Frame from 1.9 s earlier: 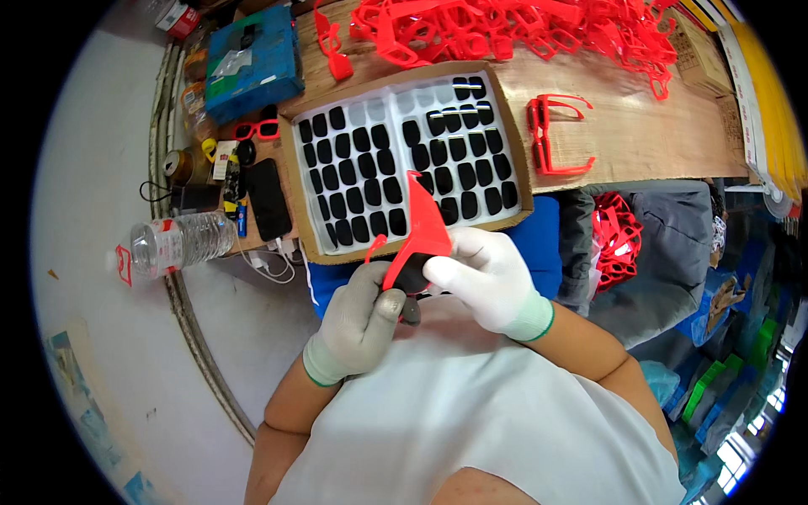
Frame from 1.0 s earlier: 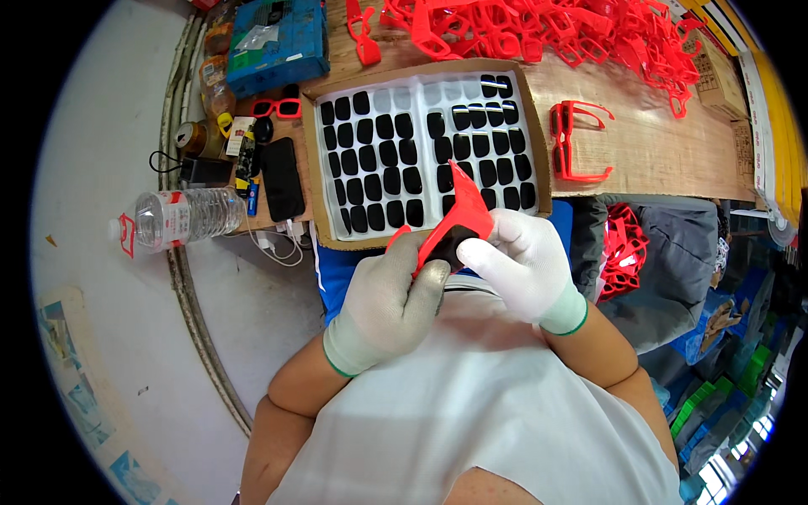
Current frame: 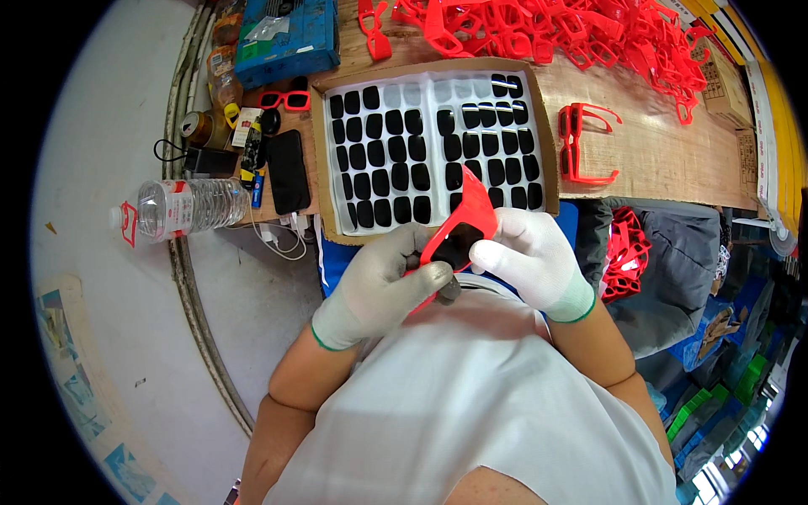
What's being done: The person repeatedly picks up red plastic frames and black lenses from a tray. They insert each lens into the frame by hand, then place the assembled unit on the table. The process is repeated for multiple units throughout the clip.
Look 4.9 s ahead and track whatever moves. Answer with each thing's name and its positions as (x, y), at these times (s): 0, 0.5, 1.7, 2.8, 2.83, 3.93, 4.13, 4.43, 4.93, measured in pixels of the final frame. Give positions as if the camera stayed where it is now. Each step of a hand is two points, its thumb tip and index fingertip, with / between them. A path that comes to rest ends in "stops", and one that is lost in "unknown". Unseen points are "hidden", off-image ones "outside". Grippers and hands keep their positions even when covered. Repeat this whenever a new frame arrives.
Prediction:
red sunglasses frame: (454, 230) (456, 234) (444, 196) (529, 199) (522, 204) (448, 229) (445, 222) (442, 217) (442, 230)
black lens: (457, 245) (457, 249) (443, 212) (526, 243) (520, 245) hidden hidden hidden hidden
black lens: (371, 97) (371, 97) (371, 97) (409, 193) (418, 207) (451, 237) (447, 234) (441, 230) (445, 246)
left hand: (442, 270)/(452, 253) (455, 259)/(450, 249) (432, 231)/(431, 201) (413, 196)/(409, 189) (415, 202)/(412, 196) (438, 237)/(443, 229) (436, 231)/(436, 225) (437, 226)/(433, 224) (432, 247)/(441, 240)
right hand: (477, 253)/(455, 238) (467, 250)/(473, 256) (453, 225)/(465, 189) (531, 253)/(518, 178) (522, 255)/(508, 182) (467, 251)/(446, 251) (465, 246)/(452, 249) (463, 242)/(454, 245) (466, 261)/(445, 257)

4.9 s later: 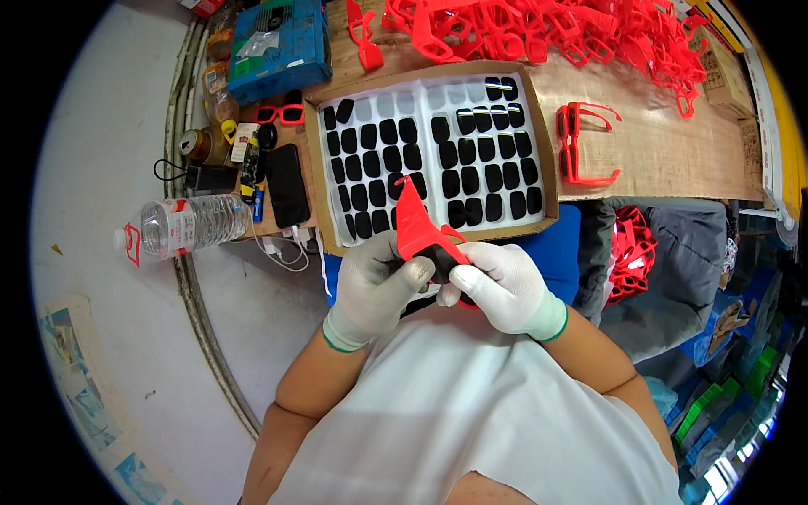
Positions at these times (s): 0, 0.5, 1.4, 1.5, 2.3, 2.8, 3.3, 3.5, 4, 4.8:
red sunglasses frame: (432, 245) (427, 250) (423, 236) (418, 236) (612, 151) (564, 139) stops
red sunglasses frame: (365, 38) (365, 38) (365, 38) (365, 38) (365, 38) (359, 37) (421, 244) (399, 292) (379, 199) (428, 196)
black lens: (436, 261) (437, 270) (407, 252) (406, 251) (617, 140) (575, 117) hidden hidden hidden hidden
left hand: (424, 262)/(433, 254) (413, 269)/(433, 258) (414, 251)/(413, 240) (409, 255)/(407, 238) (398, 96)/(380, 76) (379, 40)/(355, 15) (379, 208)/(397, 159) (369, 208)/(393, 147) (397, 206)/(401, 186) (429, 212)/(431, 191)
right hand: (458, 274)/(439, 270) (449, 279)/(448, 294) (432, 262)/(448, 273) (433, 273)/(433, 272) (600, 185)/(615, 153) (553, 155)/(575, 129) (479, 254)/(482, 185) (427, 296)/(432, 276) (471, 225)/(481, 209) (569, 162)/(581, 133)

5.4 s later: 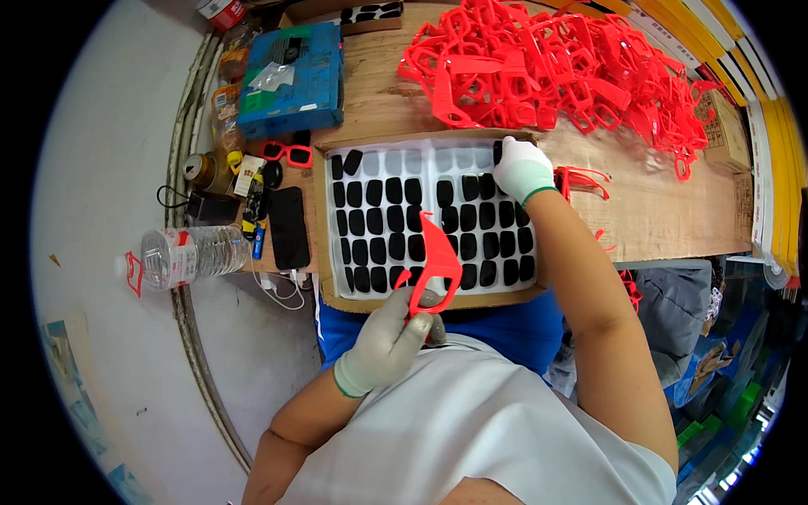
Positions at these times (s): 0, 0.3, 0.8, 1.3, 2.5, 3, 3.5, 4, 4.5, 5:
red sunglasses frame: (432, 283) (430, 299) (425, 295) (465, 300) (433, 315) (431, 316) (444, 318) (441, 313) (430, 303) (451, 314)
black lens: (499, 153) (500, 149) (467, 320) (472, 324) (431, 335) (429, 335) (442, 341) (440, 333) (427, 322) (482, 336)
left hand: (424, 319)/(436, 301) (422, 329)/(434, 316) (419, 321)/(424, 304) (451, 332)/(459, 324) (419, 343)/(425, 333) (415, 343)/(425, 333) (424, 346)/(439, 331) (433, 340)/(433, 325) (425, 331)/(416, 321) (358, 161)/(345, 157)
right hand: (506, 161)/(509, 154) (508, 155)/(512, 147) (476, 312)/(482, 295) (483, 314)/(471, 307) (445, 327)/(437, 326) (444, 330)/(426, 319) (463, 333)/(439, 324) (453, 330)/(451, 333) (440, 325)/(455, 287) (498, 344)/(483, 324)

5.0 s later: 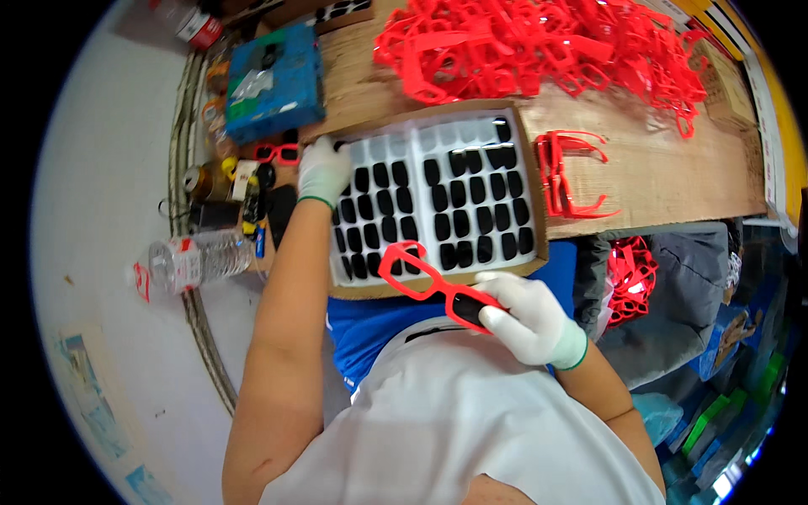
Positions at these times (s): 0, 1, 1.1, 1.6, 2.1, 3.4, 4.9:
red sunglasses frame: (441, 288) (444, 269) (445, 263) (432, 275) (433, 264) (422, 289) (416, 291)
black lens: (470, 309) hidden hidden hidden hidden hidden (446, 341)
black lens: (340, 146) (424, 292) (423, 291) (428, 294) (428, 283) (422, 317) (406, 309)
left hand: (352, 148)/(339, 146) (423, 291)/(416, 278) (422, 290)/(418, 276) (420, 289)/(428, 278) (429, 271)/(429, 267) (416, 309)/(427, 304) (400, 300)/(407, 298)
right hand: (491, 319)/(475, 298) (457, 307)/(447, 273) (447, 307)/(441, 285) (454, 301)/(440, 300) (453, 293)/(445, 290) (442, 320)/(445, 334) (433, 319)/(429, 313)

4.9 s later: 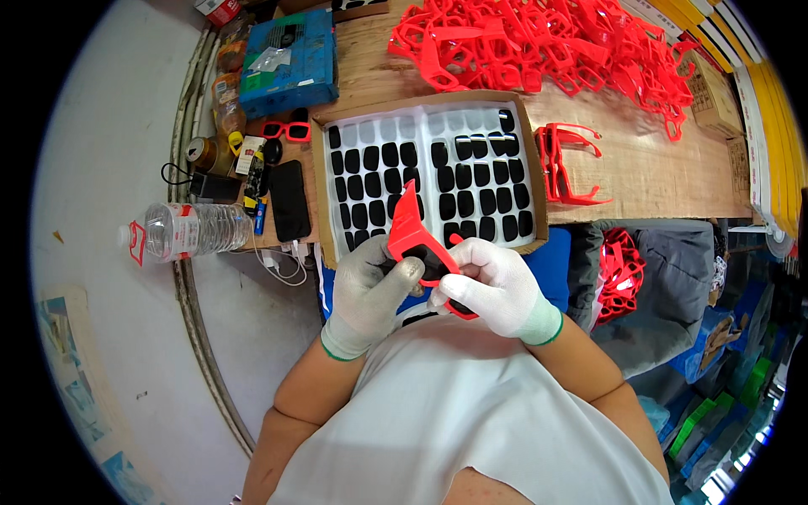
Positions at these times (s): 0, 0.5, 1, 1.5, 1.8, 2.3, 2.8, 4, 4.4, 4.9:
red sunglasses frame: (429, 255) (438, 241) (434, 237) (384, 238) (436, 254) (430, 238) (464, 210) (435, 230) (409, 242) (441, 264)
black lens: (460, 306) (436, 286) (416, 270) (399, 256) (454, 279) hidden hidden hidden (434, 249) hidden
black lens: (427, 263) (433, 252) (424, 248) (365, 225) (427, 232) (429, 240) (458, 193) (430, 230) (388, 223) (428, 248)
left hand: (414, 263)/(420, 262) (429, 254)/(425, 253) (428, 246)/(424, 246) (368, 225)/(370, 213) (416, 236)/(420, 224) (433, 247)/(435, 239) (397, 226)/(402, 217) (435, 245)/(432, 229) (378, 230)/(375, 206) (425, 258)/(422, 234)
right hand: (447, 282)/(441, 279) (446, 266)/(458, 271) (443, 263)/(447, 254) (468, 285)/(455, 254) (447, 248)/(438, 215) (443, 258)/(453, 258) (462, 233)/(466, 193) (452, 255)/(447, 233) (498, 295)/(491, 261) (462, 275)/(448, 282)

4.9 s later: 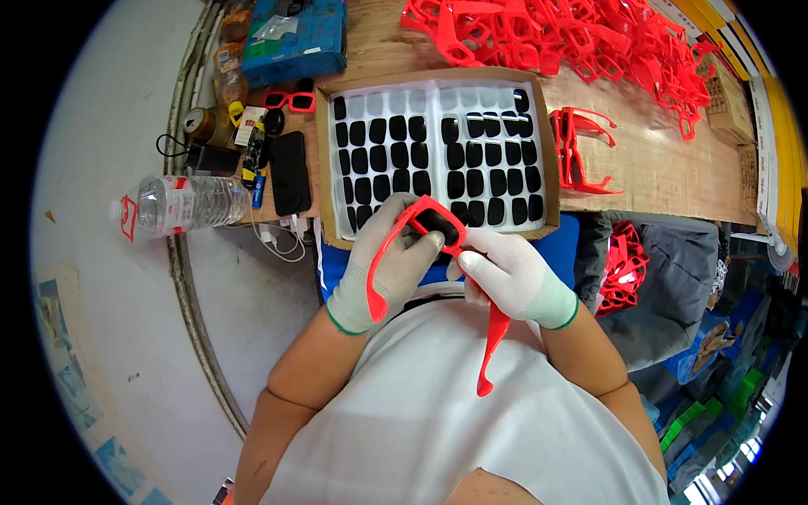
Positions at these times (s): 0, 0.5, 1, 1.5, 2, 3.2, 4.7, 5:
red sunglasses frame: (449, 245) (456, 243) (508, 194) (456, 216) (466, 246) (580, 150) (582, 125) (582, 125)
red sunglasses frame: hidden hidden hidden hidden hidden (446, 27) (429, 31) (423, 8)
black lens: (437, 227) (445, 239) (508, 179) (448, 225) (451, 245) (575, 137) hidden hidden
left hand: (433, 238)/(431, 213) (445, 246)/(434, 230) (384, 213)/(386, 197) (443, 236)/(444, 229) (438, 254)/(447, 216) (438, 19)/(441, 15) (442, 29)/(420, 38) (395, 32)/(399, 16)
right hand: (472, 258)/(456, 265) (464, 261)/(477, 263) (501, 216)/(506, 191) (464, 244)/(471, 245) (476, 295)/(458, 247) (577, 156)/(582, 157) (518, 113)/(518, 106) (528, 113)/(523, 107)

